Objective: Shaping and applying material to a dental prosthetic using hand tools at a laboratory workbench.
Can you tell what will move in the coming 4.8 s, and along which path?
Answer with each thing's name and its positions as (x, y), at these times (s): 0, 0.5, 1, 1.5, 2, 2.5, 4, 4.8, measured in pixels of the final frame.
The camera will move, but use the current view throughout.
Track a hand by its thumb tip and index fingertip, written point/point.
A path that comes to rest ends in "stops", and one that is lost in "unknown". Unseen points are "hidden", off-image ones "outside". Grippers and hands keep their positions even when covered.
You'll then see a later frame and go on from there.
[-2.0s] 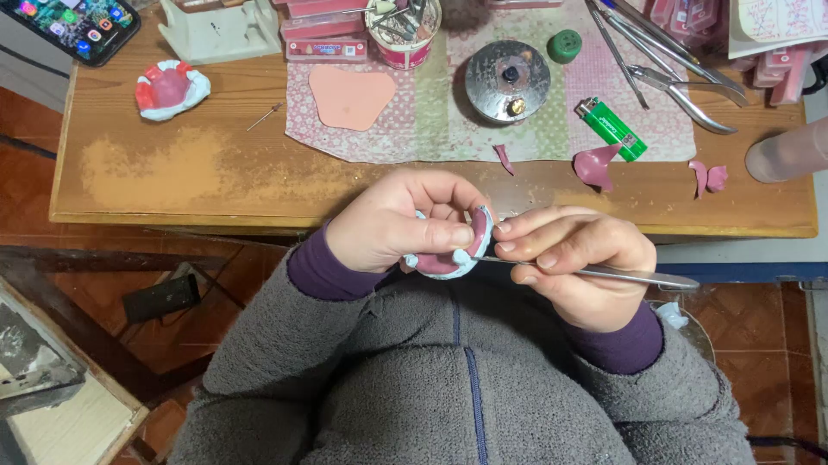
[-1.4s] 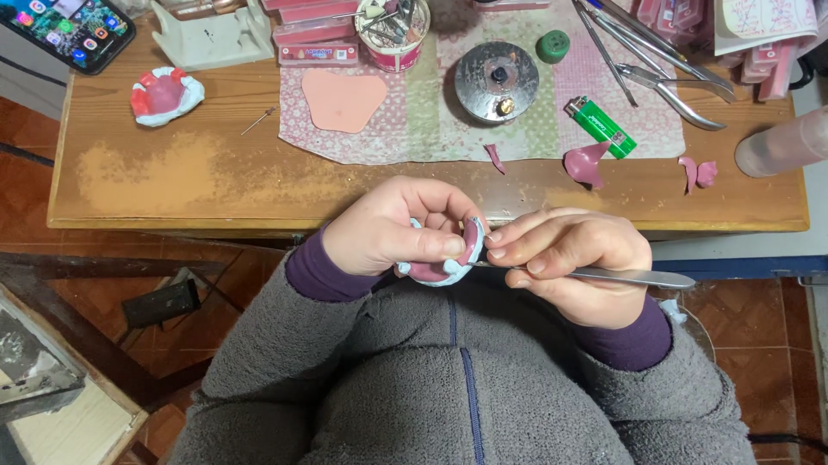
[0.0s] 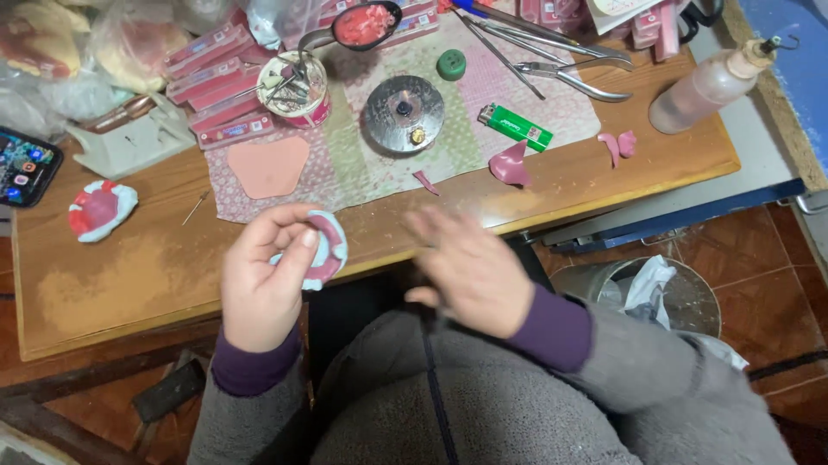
pale blue lower dental cast with pink wax: (322, 251) (401, 272) (420, 270) (423, 269) (424, 268) (427, 247) (398, 224) (385, 222)
metal scalpel: (440, 294) (611, 298) (515, 251) (522, 243) (522, 240) (538, 257) (593, 252) (694, 247)
plastic alcohol torch bottle: (705, 89) (705, 89) (705, 89) (705, 89) (705, 89) (705, 89) (551, 203) (681, 95)
left hand: (311, 234)/(319, 214) (379, 244)/(407, 235) (381, 264)/(400, 243) (392, 274)/(401, 245) (400, 271)/(404, 246) (437, 257)/(425, 221) (411, 235)/(394, 209) (423, 230)/(386, 207)
right hand: (413, 300)/(427, 255) (563, 247)/(586, 261) (456, 250)/(492, 236) (462, 248)/(497, 228) (463, 252)/(497, 227) (484, 245)/(516, 229) (531, 235)/(594, 220) (702, 230)/(652, 174)

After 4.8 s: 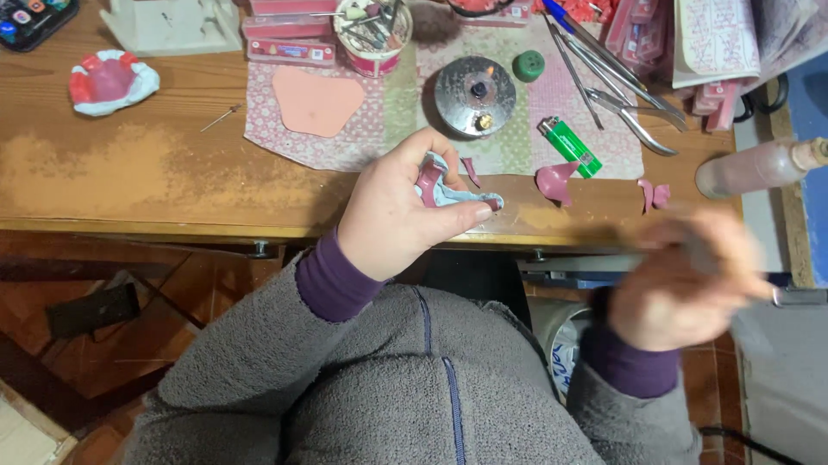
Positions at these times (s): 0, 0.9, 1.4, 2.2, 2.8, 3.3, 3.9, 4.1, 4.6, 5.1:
pale blue lower dental cast with pink wax: (449, 192) (458, 194) (456, 194) (438, 195) (435, 178) (452, 188) (443, 180) (447, 191) (466, 194) (459, 192)
metal scalpel: (728, 297) (536, 282) (532, 273) (560, 263) (751, 228) (557, 277) (695, 258) (779, 222) (710, 298) (571, 256)
plastic alcohol torch bottle: (757, 168) (757, 168) (757, 168) (757, 168) (767, 165) (517, 229) (696, 188) (785, 170) (753, 156) (753, 156)
left hand: (486, 212)/(455, 178) (477, 199)/(450, 175) (469, 197)/(448, 178) (467, 204)/(437, 182) (460, 185)/(441, 161) (444, 145)/(439, 145) (474, 194)/(443, 164) (476, 208)/(451, 180) (497, 206)/(468, 182) (486, 200)/(455, 175)
right hand: (745, 283)/(704, 224) (493, 237)/(528, 249) (490, 235)/(522, 248) (511, 236)/(545, 241) (728, 185)/(791, 205) (501, 251)/(563, 247) (664, 203)/(725, 227) (751, 176)/(816, 201) (718, 260)/(682, 219) (532, 236)/(539, 210)

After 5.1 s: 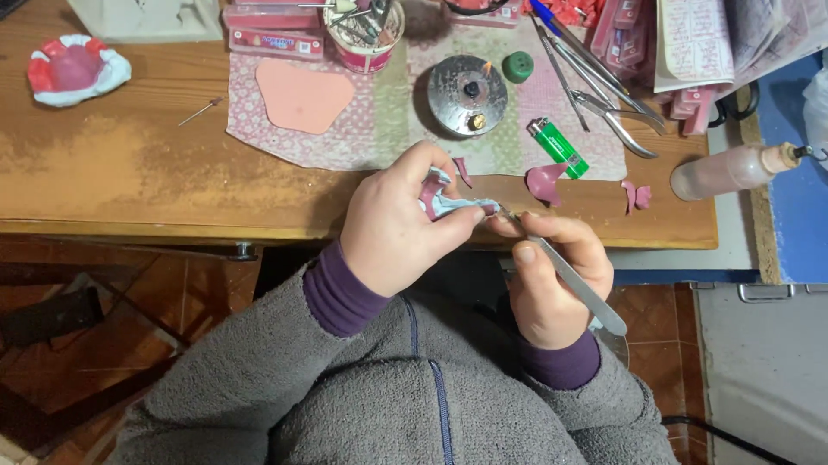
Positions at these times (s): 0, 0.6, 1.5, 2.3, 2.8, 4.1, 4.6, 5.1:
pale blue lower dental cast with pink wax: (452, 203) (453, 204) (448, 203) (435, 210) (431, 211) (360, 188) (381, 199) (378, 197)
metal scalpel: (563, 269) (535, 292) (537, 289) (536, 300) (505, 280) (669, 347) (632, 284) (671, 291)
thin curved pink wax strip: (629, 195) (629, 195) (629, 195) (629, 195) (629, 195) (629, 195) (613, 201) (575, 230)
left hand: (479, 211)/(447, 185) (479, 210)/(451, 182) (479, 212)/(445, 189) (462, 211)/(433, 196) (434, 210)/(418, 203) (359, 211)/(364, 156) (386, 234)/(389, 160) (424, 223)/(419, 150)
right hand: (523, 248)/(531, 222) (490, 244)/(524, 254) (494, 243)/(524, 254) (503, 261)/(533, 267) (458, 247)/(498, 240) (660, 296)/(680, 322) (601, 252)/(641, 259) (617, 243)/(651, 249)

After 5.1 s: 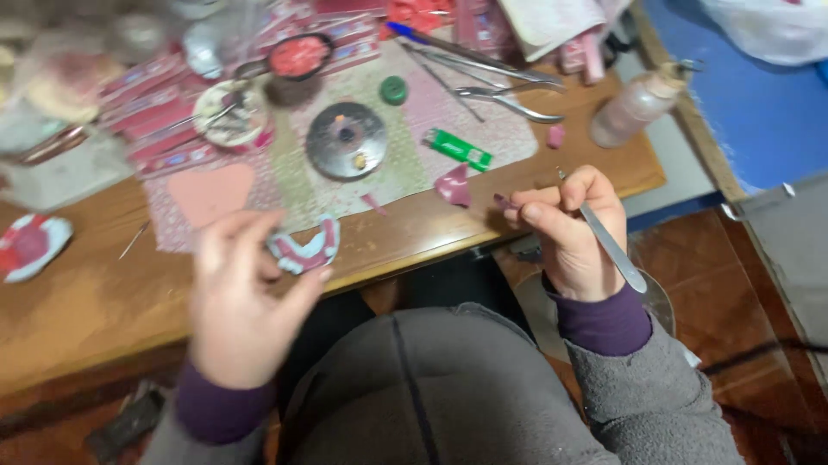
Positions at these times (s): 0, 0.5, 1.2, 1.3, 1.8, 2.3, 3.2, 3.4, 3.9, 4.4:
metal scalpel: (603, 235) (450, 320) (541, 257) (551, 243) (484, 234) (444, 306) (421, 224) (438, 213) (434, 216) hidden
large pointed pink wax piece: (453, 186) (453, 186) (453, 186) (453, 186) (439, 183) (387, 245) (311, 137) (316, 129) (314, 138) (310, 132)
thin curved pink wax strip: (505, 203) (388, 336) (500, 209) (525, 189) (520, 168) stops
left hand: (322, 272)/(279, 214) (355, 356)/(332, 351) (338, 340)/(331, 333) (344, 337)/(336, 328) (379, 341)/(374, 330) (384, 284)/(389, 265) (281, 148)/(278, 168) (289, 136)/(282, 153) (285, 149)/(282, 169) (286, 140)/(285, 163)
right hand: (532, 206)/(568, 199) (399, 328)/(418, 304) (509, 222)/(541, 230) (535, 196)/(563, 210) (453, 209)/(481, 211) (408, 274)/(438, 287) (385, 193)/(415, 194) (400, 179)/(428, 185) (395, 188)/(426, 195) (436, 260)/(442, 247)

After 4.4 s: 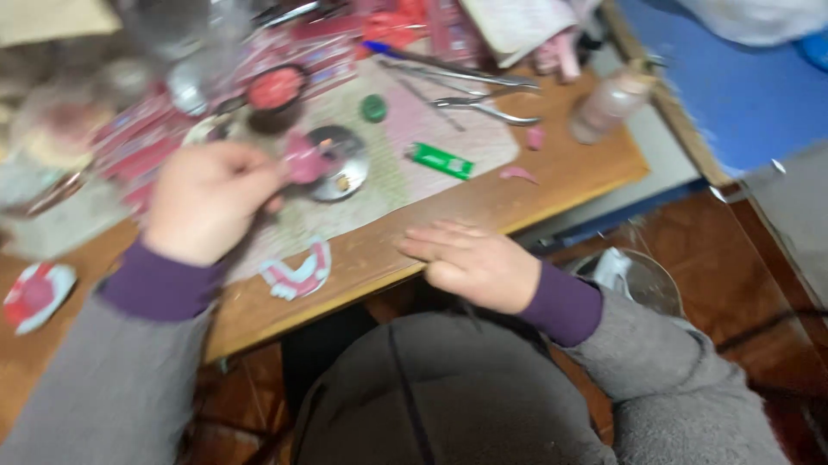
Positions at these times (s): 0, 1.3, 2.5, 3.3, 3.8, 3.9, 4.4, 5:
metal scalpel: hidden (710, 280) (495, 225) (492, 229) stops
large pointed pink wax piece: (305, 159) (204, 156) (343, 172) (311, 149) (302, 153) (322, 160) (289, 140) (313, 155)
left hand: (281, 170)/(283, 192) (211, 206)/(215, 211) (311, 179)/(311, 190) (286, 159)/(284, 178) (278, 163)/(279, 178) (293, 170)/(294, 186) (271, 157)/(273, 171) (285, 165)/(287, 182)
right hand: (438, 273)/(442, 259) (687, 234)/(715, 258) (440, 208)/(477, 208) (436, 212)/(474, 212) stops

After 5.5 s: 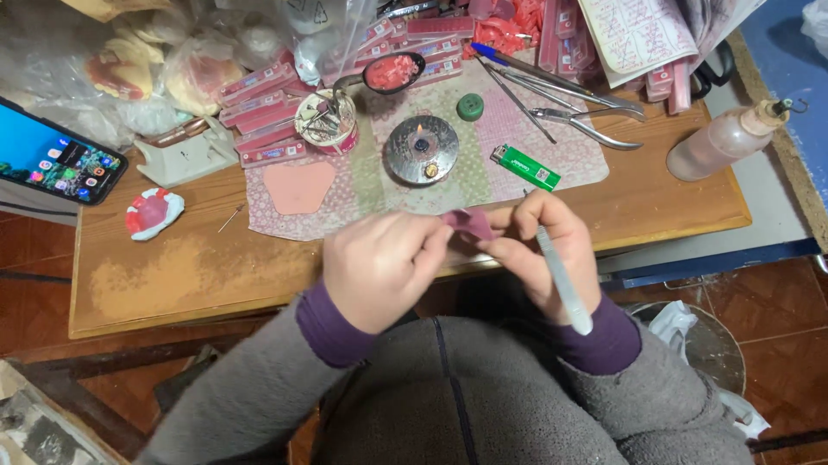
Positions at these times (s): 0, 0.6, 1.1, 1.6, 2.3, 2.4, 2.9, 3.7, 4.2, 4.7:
metal scalpel: (554, 264) (520, 299) (523, 240) (557, 226) (557, 226) (557, 226) (556, 228) (600, 221) (520, 299) (563, 281)
large pointed pink wax piece: (470, 225) (466, 245) (440, 227) (419, 144) (411, 140) (429, 155) (410, 138) (466, 253) (464, 246) (458, 227)
left hand: (443, 230)/(433, 230) (455, 245)/(455, 234) (425, 267)/(438, 244) (395, 169)/(405, 159) (392, 153)/(395, 155) (404, 177)/(415, 170) (389, 150)/(394, 150) (444, 288)/(443, 281) (450, 280)/(448, 263) (435, 268)/(437, 254)
right hand: (495, 241)/(524, 235) (467, 254)/(509, 266) (453, 228)/(490, 230) (508, 183)/(535, 206) (507, 187)/(533, 207) (509, 186)/(534, 207) (506, 186)/(531, 207) (570, 204)/(573, 188) (481, 288)/(501, 272) (500, 287)/(533, 259)

